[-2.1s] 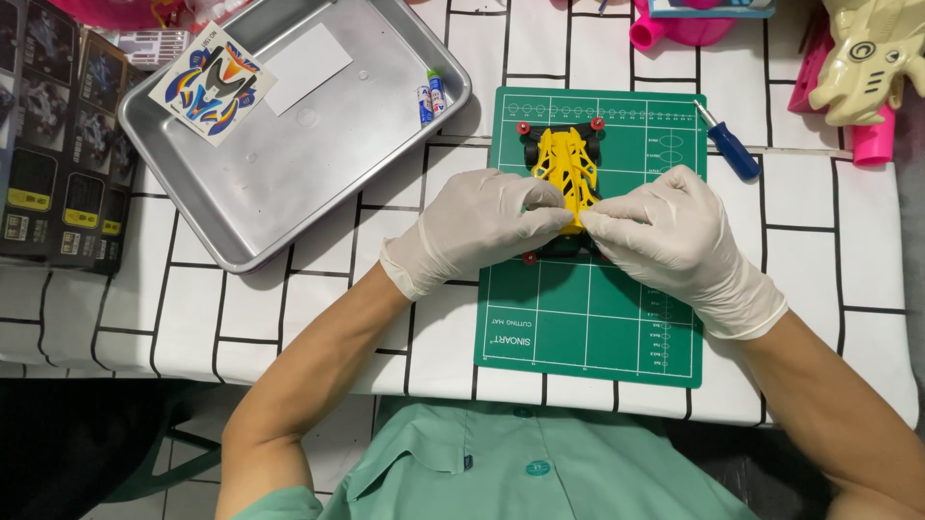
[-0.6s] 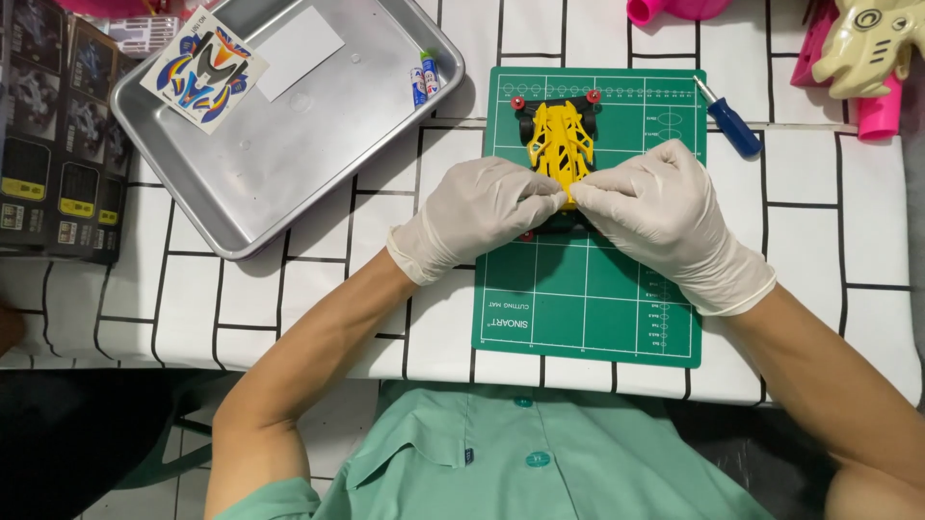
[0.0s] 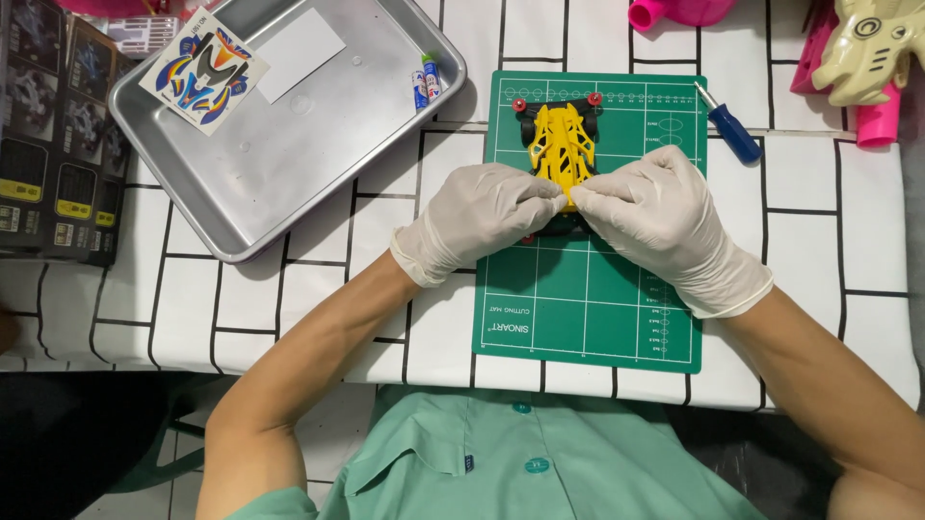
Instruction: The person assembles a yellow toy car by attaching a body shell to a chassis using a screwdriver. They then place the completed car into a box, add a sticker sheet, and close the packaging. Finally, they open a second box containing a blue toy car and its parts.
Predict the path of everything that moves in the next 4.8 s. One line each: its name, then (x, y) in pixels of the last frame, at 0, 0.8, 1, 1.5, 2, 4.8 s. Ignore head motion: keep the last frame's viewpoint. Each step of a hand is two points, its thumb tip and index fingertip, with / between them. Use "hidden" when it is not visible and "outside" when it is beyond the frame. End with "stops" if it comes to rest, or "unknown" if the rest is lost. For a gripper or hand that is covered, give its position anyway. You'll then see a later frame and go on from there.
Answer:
yellow toy car: (559, 163) (559, 164) (560, 165) (564, 161) (559, 164) (508, 139)
left hand: (552, 210)/(551, 202) (551, 208)/(551, 201) (555, 202)/(555, 199) (531, 158)/(525, 139) (543, 165)/(526, 145) (492, 119)/(493, 118)
right hand: (579, 188)/(576, 201) (583, 187)/(578, 198) (583, 186)/(579, 194) (631, 160)/(613, 146) (601, 185)/(593, 158) outside

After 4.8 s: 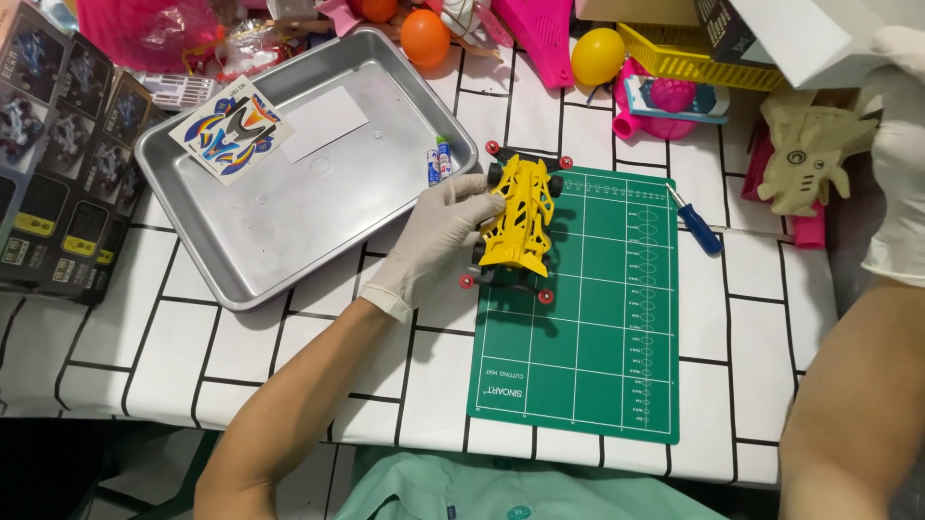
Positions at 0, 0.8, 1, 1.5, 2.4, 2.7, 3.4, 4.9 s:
yellow toy car: (519, 220) (476, 158) (474, 159) (503, 175) (554, 218) (554, 215) (553, 214) (544, 230)
gray cardboard box base: (824, 32) (686, 143) (618, 211) (570, 269) stops
left hand: (507, 202)/(507, 200) (447, 148)/(454, 132) (444, 147)/(450, 134) (485, 161)/(475, 136) (535, 210)/(513, 158) (534, 207)/(514, 160) (537, 208)/(507, 159) (412, 140)/(411, 126)
right hand: (861, 102)/(862, 58) (667, 264)/(621, 269) (630, 311)/(597, 321) (549, 370)/(559, 380) (580, 291)/(594, 229) (577, 285)/(585, 225) (566, 273)/(583, 221) (566, 278)/(578, 245)

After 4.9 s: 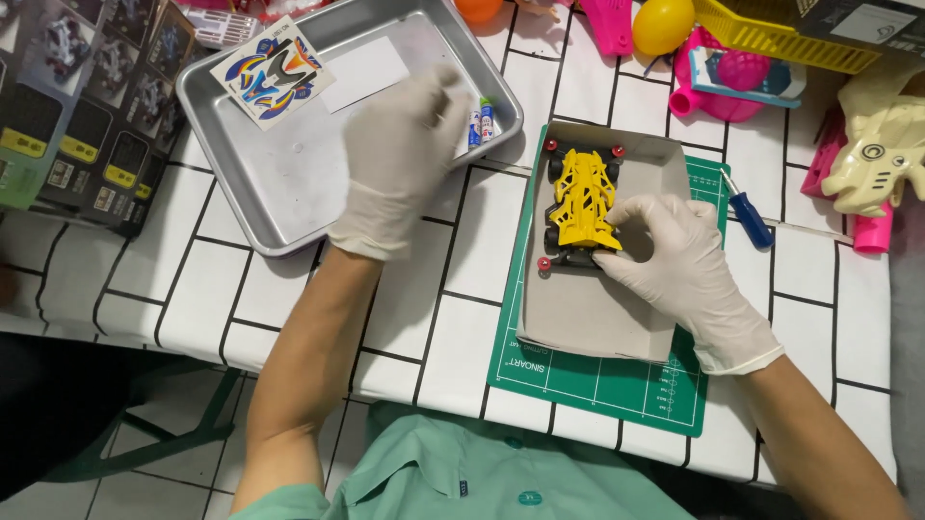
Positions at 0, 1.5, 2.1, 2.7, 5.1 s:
red and black sticker sheet with white back: (360, 74) (361, 84) (465, 116) (598, 265) (587, 305)
left hand: (457, 94)/(457, 79) (351, 100)/(354, 100) (432, 97)/(441, 83) (588, 242)/(600, 237) (553, 175)/(563, 106)
right hand: (599, 256)/(615, 223) (719, 205)/(746, 179) (720, 205)/(737, 179) (713, 210)/(726, 185) unknown

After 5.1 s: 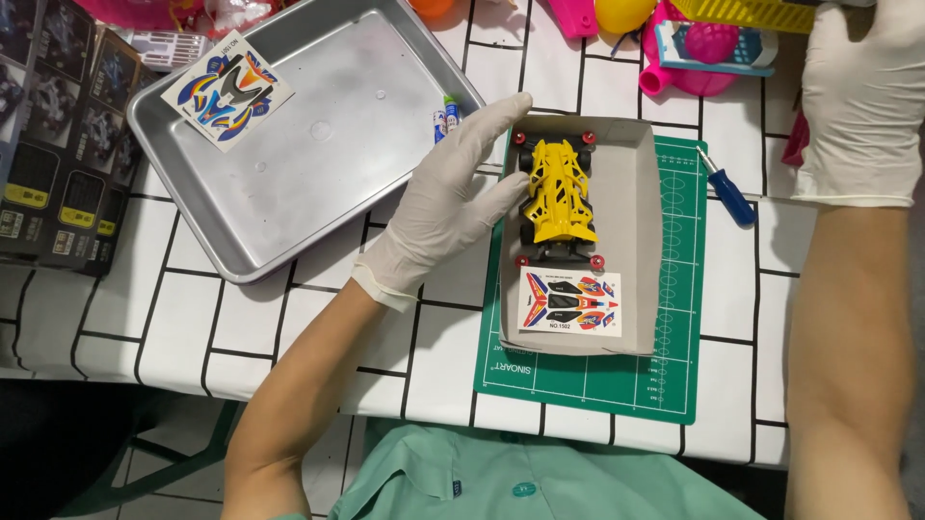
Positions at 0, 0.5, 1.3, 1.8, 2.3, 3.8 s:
box lid printed with white race car: hidden hidden (621, 129) (617, 195) (602, 224) (584, 258)
left hand: (521, 173)/(522, 103) (464, 100)/(481, 68) (484, 120)/(497, 90) (525, 157)/(548, 132) (529, 169)/(532, 167) (553, 157)/(510, 133)

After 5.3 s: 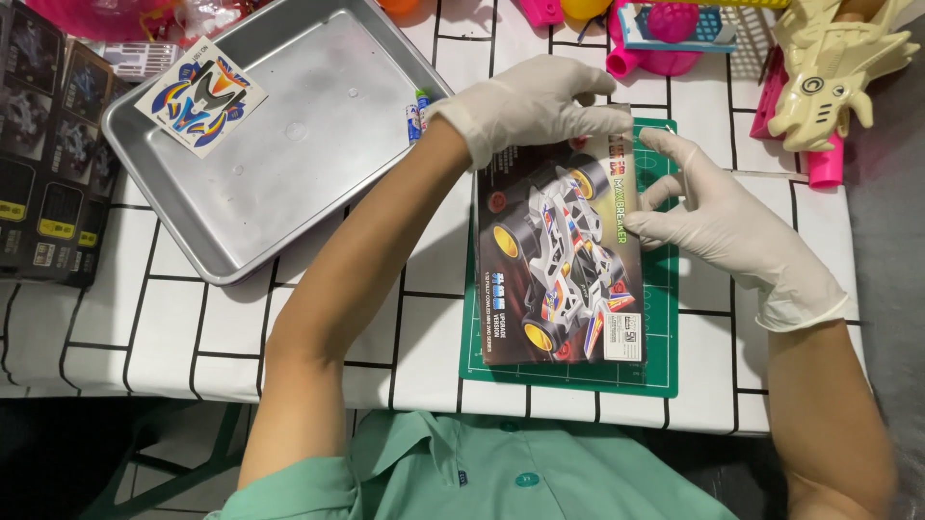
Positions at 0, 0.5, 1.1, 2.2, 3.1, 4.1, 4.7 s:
box lid printed with white race car: (561, 235) (557, 241) (555, 243) (554, 242) (552, 243) (553, 236) (558, 206)
left hand: (627, 127)/(604, 98) (657, 150)/(600, 136) (656, 153)/(607, 136) (630, 197)/(634, 93) (552, 252)/(524, 169) (515, 223)/(493, 188) (507, 175)/(496, 162)
right hand: (626, 223)/(637, 134) (622, 220)/(617, 145) (622, 222)/(620, 142) (613, 222)/(618, 154) (554, 248)/(561, 159) (590, 213)/(610, 146) (609, 186)/(618, 125)

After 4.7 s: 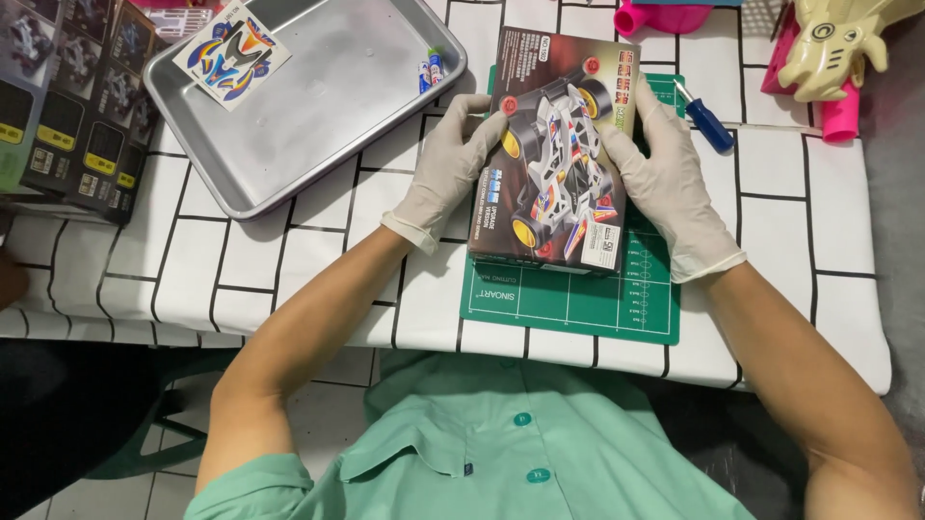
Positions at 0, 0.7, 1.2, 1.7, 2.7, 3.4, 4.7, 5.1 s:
box lid printed with white race car: (555, 150) (559, 136) (559, 144) (562, 149) (564, 154) (556, 157) outside hidden
left hand: (504, 116)/(498, 110) (499, 111)/(494, 94) (496, 125)/(492, 98) (498, 127)/(493, 92) (502, 121)/(499, 91) (493, 126)/(492, 98) (429, 344)/(447, 242) unknown
right hand: (603, 125)/(616, 67) (618, 107)/(644, 41) (620, 146)/(654, 81) (661, 121)/(652, 90) (651, 125)/(648, 90) (652, 115)/(648, 77) outside unknown

